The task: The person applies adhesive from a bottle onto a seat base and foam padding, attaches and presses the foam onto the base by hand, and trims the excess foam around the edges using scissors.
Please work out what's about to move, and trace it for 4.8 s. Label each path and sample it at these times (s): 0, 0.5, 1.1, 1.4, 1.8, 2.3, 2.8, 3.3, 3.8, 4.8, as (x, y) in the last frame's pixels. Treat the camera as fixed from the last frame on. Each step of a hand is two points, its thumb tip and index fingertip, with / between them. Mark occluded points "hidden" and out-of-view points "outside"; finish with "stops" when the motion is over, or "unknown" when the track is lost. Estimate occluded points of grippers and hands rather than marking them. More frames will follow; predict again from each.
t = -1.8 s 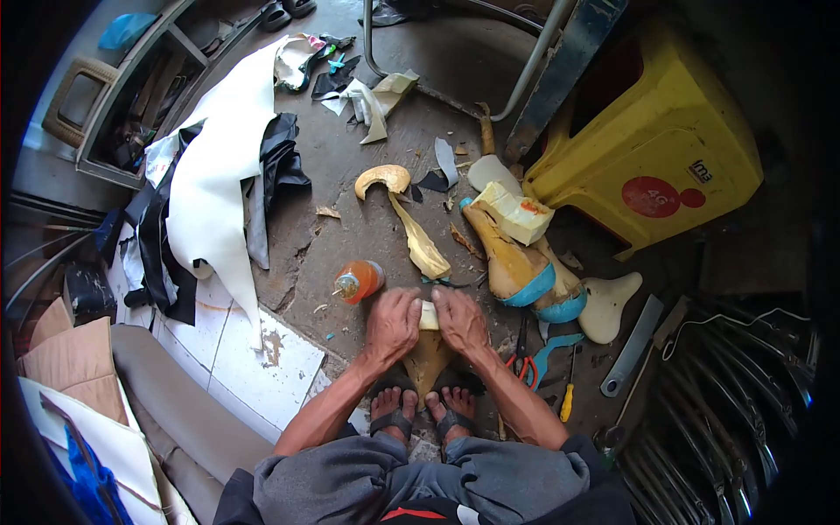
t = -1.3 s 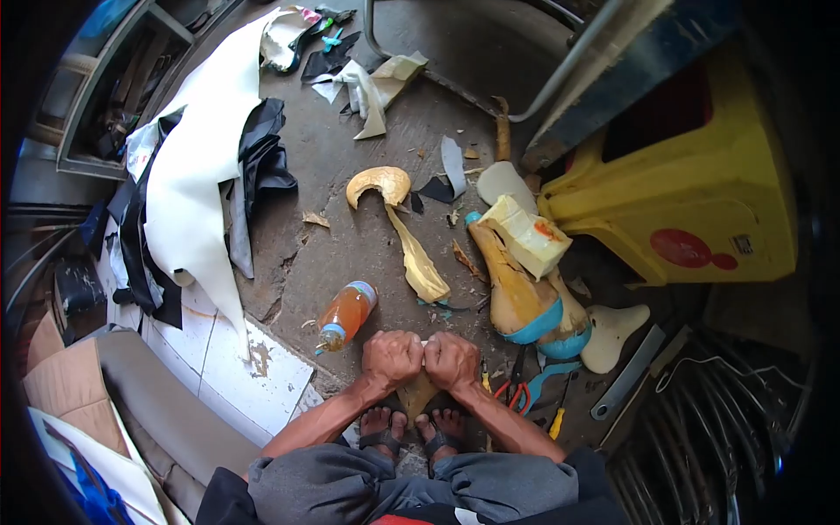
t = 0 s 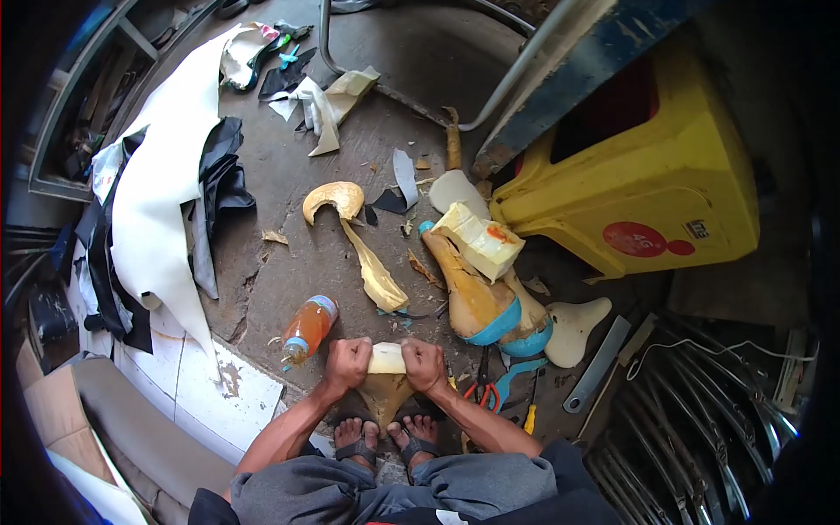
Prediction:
left hand: (368, 339)/(363, 356) (365, 339)/(367, 345) (376, 339)/(368, 349) (373, 340)/(368, 350) (376, 341)/(375, 337) (381, 350)/(382, 343) (384, 353)/(382, 343) (373, 338)/(378, 337) (370, 339)/(377, 335) (341, 381)/(360, 340)
right hand: (404, 342)/(400, 345) (403, 341)/(396, 339) (391, 338)/(393, 345) (397, 337)/(401, 348) (394, 342)/(398, 337) (387, 342)/(388, 345) (387, 342)/(389, 341) (402, 329)/(393, 341) (401, 331)/(394, 336) (420, 396)/(474, 337)

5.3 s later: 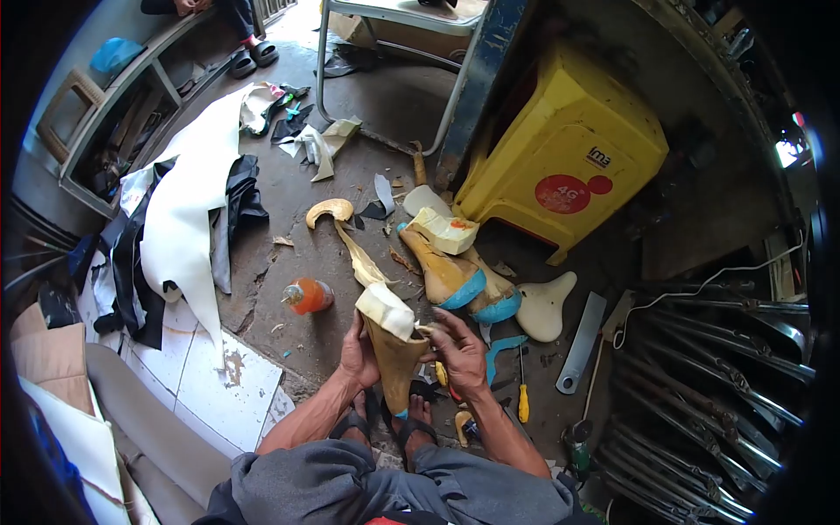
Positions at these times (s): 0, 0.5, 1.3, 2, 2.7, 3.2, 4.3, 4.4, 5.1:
brown bicycle saddle with cream foam padding: (394, 344) (406, 341) (402, 355) (402, 360) (376, 358) (367, 355) (380, 365) (380, 366) (394, 370)
red-handled scissors: (455, 391) (455, 391) (455, 391) (455, 391) (467, 371) (461, 407) (471, 420) (469, 416) (479, 422)
left hand: (354, 311)/(391, 307) (406, 338)/(382, 300) (415, 369)/(396, 318) (406, 352)/(389, 328) (329, 309)/(368, 303) (324, 307)/(360, 299) (339, 316)/(375, 313) (337, 317)/(373, 313) (373, 345)/(385, 324)
right hand: (431, 336)/(433, 311) (461, 320)/(442, 320) (411, 350)/(426, 313) (426, 341)/(432, 309) (463, 383)/(480, 357) (440, 421)/(467, 391) (449, 449)/(457, 393) (453, 452)/(461, 400) (455, 444)/(466, 396)

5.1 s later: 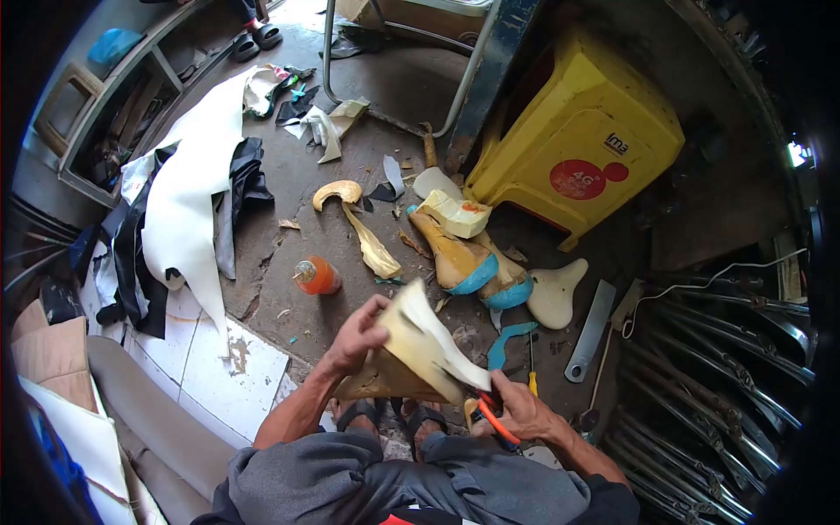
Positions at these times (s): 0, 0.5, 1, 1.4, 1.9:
red-handled scissors: (490, 411) (491, 408) (483, 408) (479, 407) (494, 377)
left hand: (386, 333)/(397, 310) (401, 342)/(399, 312) (416, 360)/(404, 324) (431, 373)/(408, 323) (389, 334)/(389, 319)
right hand: (468, 434)/(480, 385) (470, 431)/(485, 379) (468, 432)/(471, 382) (463, 425)/(466, 372) (500, 390)/(513, 373)

